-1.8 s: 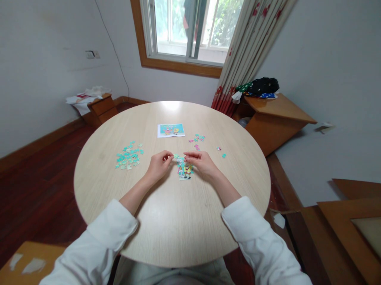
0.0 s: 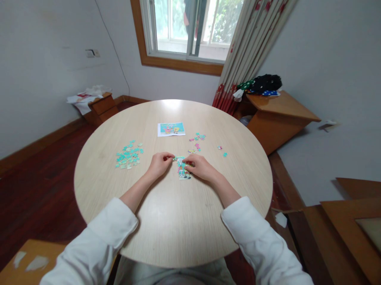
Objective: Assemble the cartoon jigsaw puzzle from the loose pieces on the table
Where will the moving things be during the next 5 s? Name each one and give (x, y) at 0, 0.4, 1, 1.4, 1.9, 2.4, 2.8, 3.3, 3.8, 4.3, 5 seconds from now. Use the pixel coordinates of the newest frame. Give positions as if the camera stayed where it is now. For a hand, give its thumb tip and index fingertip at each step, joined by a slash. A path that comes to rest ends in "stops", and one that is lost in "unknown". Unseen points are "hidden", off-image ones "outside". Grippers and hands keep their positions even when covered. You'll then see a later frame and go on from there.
left hand: (172, 158)/(175, 158) (172, 159)/(176, 159) (173, 159)/(176, 159) (173, 159)/(177, 159) (174, 159)/(177, 160) (174, 161)/(178, 162) (174, 162)/(178, 163) (171, 159)/(175, 159) (165, 156)/(166, 157) (164, 155)/(164, 156) (163, 156)/(162, 157)
right hand: (185, 167)/(181, 164) (185, 167)/(181, 165) (185, 167)/(181, 164) (185, 167)/(181, 164) (185, 167)/(180, 164) (185, 167)/(181, 164) (185, 166)/(180, 163) (186, 161)/(182, 159) (202, 152)/(198, 151) (214, 149)/(210, 144) (219, 149)/(220, 148)

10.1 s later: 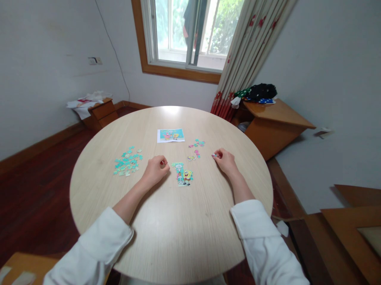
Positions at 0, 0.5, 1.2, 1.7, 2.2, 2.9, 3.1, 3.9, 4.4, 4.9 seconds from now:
purple and pale blue puzzle piece: (214, 156) (213, 156) (211, 155) (211, 155) (210, 155) (204, 156) (199, 158) (187, 162) (179, 166) (179, 166)
left hand: (166, 166)/(166, 167) (166, 167)/(164, 168) (165, 167)/(166, 167) (165, 168)/(164, 169) (165, 169)/(164, 170) (169, 165)/(164, 169) (169, 165)/(165, 169) (172, 165)/(170, 168) (177, 167)/(177, 168) unknown
right hand: (213, 156)/(214, 156) (213, 156)/(213, 156) (213, 156)/(210, 154) (212, 155)/(210, 154) (212, 155)/(210, 153) (204, 156)/(203, 154) (200, 157)/(198, 156) (188, 162)/(186, 159) (182, 167)/(179, 165) (182, 168)/(179, 165)

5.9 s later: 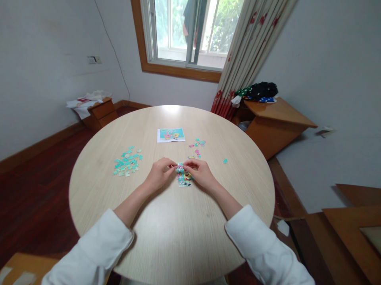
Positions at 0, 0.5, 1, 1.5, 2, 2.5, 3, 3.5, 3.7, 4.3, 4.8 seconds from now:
purple and pale blue puzzle piece: (180, 167) (180, 167) (180, 168) (179, 167) (179, 167) (180, 167) (180, 167) (180, 167) (180, 167) (176, 165) (172, 165)
left hand: (176, 167)/(177, 169) (176, 168)/(176, 169) (176, 168)/(176, 170) (176, 168)/(177, 170) (177, 168)/(177, 171) (177, 168)/(177, 170) (177, 168)/(177, 170) (177, 168)/(178, 169) (177, 168)/(178, 169) (174, 164)/(174, 166) (169, 164)/(170, 166)

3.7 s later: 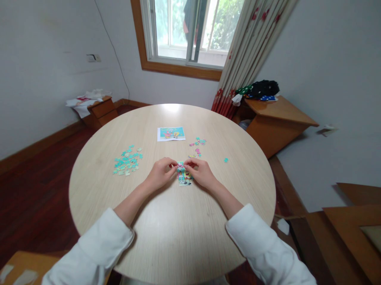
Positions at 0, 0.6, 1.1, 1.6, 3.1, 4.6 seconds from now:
purple and pale blue puzzle piece: (180, 166) (177, 164) (172, 163) (173, 165) (176, 172) (177, 173)
left hand: (177, 167)/(178, 168) (174, 163)/(174, 165) (170, 163)/(170, 165) (170, 164)/(170, 167) (173, 172)/(171, 175) (173, 173)/(173, 177)
right hand: (184, 166)/(183, 168) (185, 165)/(182, 166) (186, 164)/(183, 165) (186, 164)/(183, 165) (187, 165)/(182, 166) (183, 173)/(178, 175)

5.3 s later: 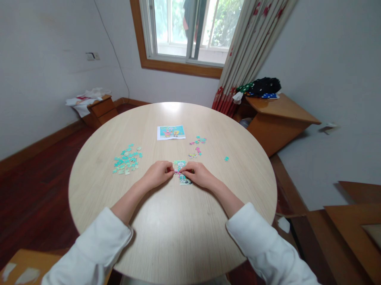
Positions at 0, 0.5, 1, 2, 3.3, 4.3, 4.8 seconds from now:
right hand: (183, 173)/(178, 174) (183, 173)/(178, 175) (183, 173)/(178, 175) (183, 173)/(178, 174) (187, 166)/(182, 166) (204, 157)/(198, 151) (201, 157)/(198, 150)

